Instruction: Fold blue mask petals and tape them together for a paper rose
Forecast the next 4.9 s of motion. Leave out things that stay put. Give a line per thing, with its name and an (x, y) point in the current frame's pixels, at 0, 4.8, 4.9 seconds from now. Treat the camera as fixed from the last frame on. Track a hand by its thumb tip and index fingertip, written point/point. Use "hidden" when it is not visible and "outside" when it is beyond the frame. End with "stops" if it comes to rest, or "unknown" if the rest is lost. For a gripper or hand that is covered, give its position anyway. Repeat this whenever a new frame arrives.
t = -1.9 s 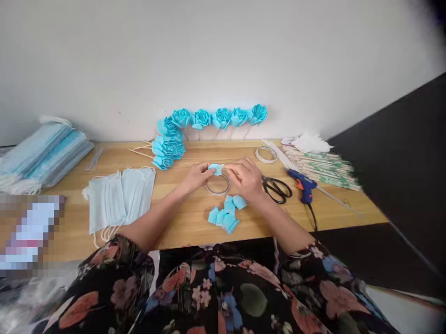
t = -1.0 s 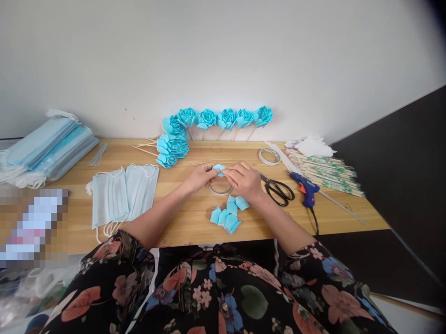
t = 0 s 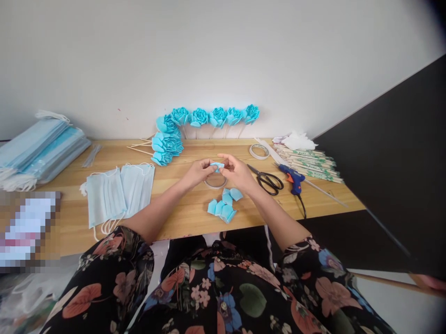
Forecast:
folded blue petal: (217, 167) (231, 172) (231, 171)
right hand: (220, 170)/(216, 156) (233, 172)/(229, 165) (233, 171)/(230, 164)

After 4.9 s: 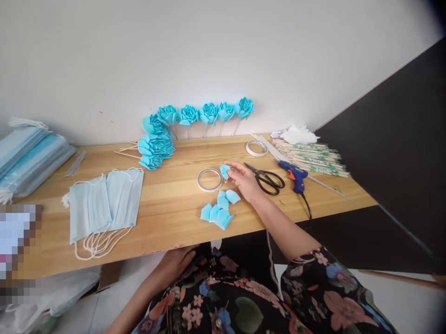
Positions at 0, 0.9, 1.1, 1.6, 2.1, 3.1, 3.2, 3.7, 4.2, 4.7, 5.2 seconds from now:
folded blue petal: (225, 172) (215, 169) (212, 169) (217, 165) (215, 161) (195, 158) (195, 158) (199, 153) stops
black scissors: (266, 179) (266, 179) (266, 179) (265, 177) (262, 173) (224, 177) (225, 175) (237, 161) (247, 151) (243, 160) (241, 165)
thin white tape roll: (209, 180) (209, 180) (209, 180) (209, 180) (209, 180) (209, 180) (210, 179) (222, 165) (221, 160) (214, 152) (215, 151)
left hand: (198, 253)/(204, 249) (216, 169)/(208, 175) (212, 168)/(205, 175) (208, 165)/(203, 173) (205, 157)/(198, 168) (191, 157)/(189, 168) (191, 157)/(190, 167) (199, 157)/(204, 151) (214, 164)/(214, 166) (213, 161)/(214, 163) (214, 162)/(216, 161)
right hand: (227, 171)/(224, 163) (224, 166)/(217, 158) (237, 163)/(232, 157) (266, 179)/(263, 171) (258, 178)/(259, 164) (226, 181)/(215, 180) (229, 180)/(215, 179) (228, 170)/(228, 162) (236, 159)/(235, 146) (235, 169)/(226, 165) (236, 176)/(226, 171)

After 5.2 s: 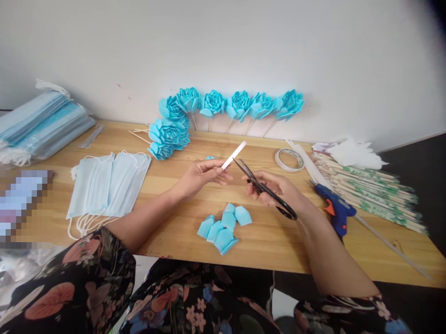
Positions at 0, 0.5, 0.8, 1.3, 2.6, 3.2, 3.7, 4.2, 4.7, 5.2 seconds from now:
folded blue petal: (210, 158) (210, 158) (210, 158) (210, 158) (210, 158) (210, 158) (210, 158) (210, 158) (210, 158) (231, 161)
black scissors: (264, 188) (263, 189) (260, 189) (256, 191) (266, 179) (261, 177) (287, 183) stops
thin white tape roll: (233, 156) (232, 155) (232, 156) (237, 156) (244, 180) stops
small white tape piece: hidden hidden hidden (227, 170) (243, 152) (250, 167) (250, 173) (255, 165) (246, 149) (241, 134)
left hand: (228, 170)/(231, 168) (225, 166)/(227, 170) (226, 168)/(230, 168) (230, 172)/(232, 174) (250, 156)/(239, 162) (252, 171)/(247, 173) (254, 176)/(248, 177) (205, 150)/(204, 154) (210, 156)/(210, 160) (225, 147)/(227, 153)
right hand: (253, 197)/(242, 183) (257, 194)/(241, 187) (253, 195)/(237, 189) (251, 194)/(235, 191) (254, 179)/(247, 176) (264, 167)/(256, 164) (254, 174)/(252, 175) (262, 168)/(258, 168) (248, 166)/(246, 152) (236, 160)/(239, 139)

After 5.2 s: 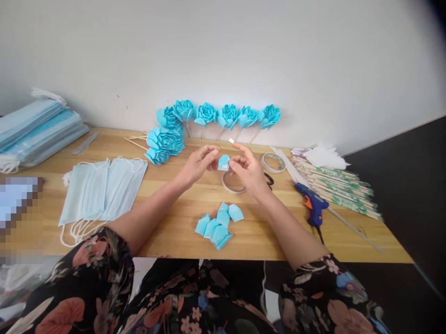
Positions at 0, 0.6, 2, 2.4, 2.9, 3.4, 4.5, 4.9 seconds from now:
folded blue petal: (224, 163) (227, 161) (229, 165) (230, 166) (231, 166) (231, 167) (231, 169) (232, 171)
small white tape piece: (231, 140) (242, 140) hidden hidden hidden hidden hidden hidden
left hand: (219, 151)/(220, 156) (228, 165)/(221, 173) (227, 169)/(221, 175) (227, 169)/(222, 176) (229, 170)/(224, 176) (230, 168)/(224, 170) stops
right hand: (228, 162)/(229, 144) (242, 157)/(240, 146) (234, 166)/(238, 170) (233, 166)/(237, 154) (232, 167)/(233, 151) (232, 167)/(232, 153) stops

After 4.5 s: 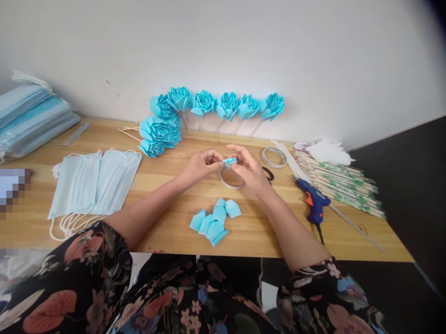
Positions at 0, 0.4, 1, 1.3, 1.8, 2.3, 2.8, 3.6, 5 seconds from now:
left hand: (229, 165)/(222, 164) (228, 163)/(224, 163) (224, 156)/(217, 161) (223, 151)/(219, 161) (226, 165)/(219, 166) (226, 166)/(220, 167) (226, 159)/(221, 162) (226, 163)/(220, 166) (223, 158)/(217, 162)

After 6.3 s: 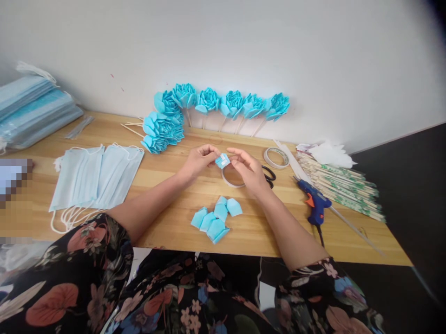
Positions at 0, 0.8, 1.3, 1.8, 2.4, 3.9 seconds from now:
folded blue petal: (222, 161) (226, 166) (228, 161) (228, 163) (227, 157) (198, 144)
left hand: (223, 153)/(218, 157) (229, 159)/(223, 162) (232, 165)/(224, 166) (230, 162)/(223, 166) (224, 160)/(218, 161) (193, 149)/(194, 152)
right hand: (231, 161)/(226, 151) (228, 163)/(227, 150) (231, 160)/(230, 149) (231, 159)/(230, 148) (239, 152)/(238, 145) (237, 154)/(235, 148)

